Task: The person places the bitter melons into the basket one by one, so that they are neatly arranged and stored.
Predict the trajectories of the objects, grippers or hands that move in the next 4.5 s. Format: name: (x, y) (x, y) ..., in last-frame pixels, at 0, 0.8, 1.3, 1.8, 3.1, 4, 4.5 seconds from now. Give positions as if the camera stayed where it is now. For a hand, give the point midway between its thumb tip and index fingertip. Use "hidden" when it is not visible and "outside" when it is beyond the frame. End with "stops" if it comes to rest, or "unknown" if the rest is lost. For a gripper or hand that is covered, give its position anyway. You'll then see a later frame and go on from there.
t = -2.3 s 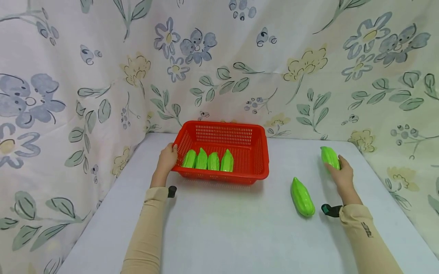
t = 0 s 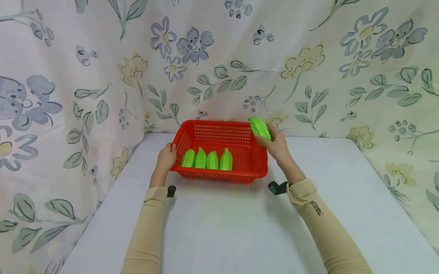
green bitter melon: (260, 130) (240, 142) (237, 152) (236, 154) (237, 162) stops
right hand: (263, 129) (242, 138) (238, 148) (236, 152) (235, 164) (239, 153) (249, 149)

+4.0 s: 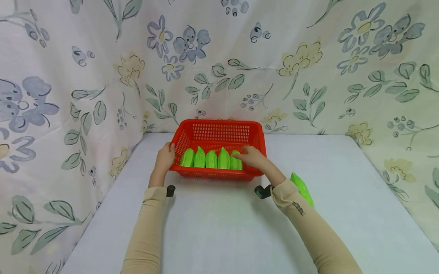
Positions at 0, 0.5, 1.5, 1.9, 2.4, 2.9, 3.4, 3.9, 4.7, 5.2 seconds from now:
green bitter melon: (301, 190) (301, 190) (301, 190) (297, 193) (297, 192) (296, 187) (292, 175) (287, 166) (280, 153) (269, 145)
right hand: (237, 152) (247, 147) (289, 169) (291, 171) (292, 169) (292, 163) (291, 152) (290, 143) (287, 129) (273, 121)

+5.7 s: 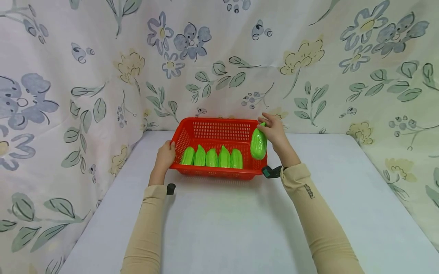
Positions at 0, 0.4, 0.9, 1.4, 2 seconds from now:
green bitter melon: (259, 142) (253, 145) (252, 149) (250, 155) (249, 157)
right hand: (261, 119) (253, 122) (247, 129) (243, 141) (244, 146)

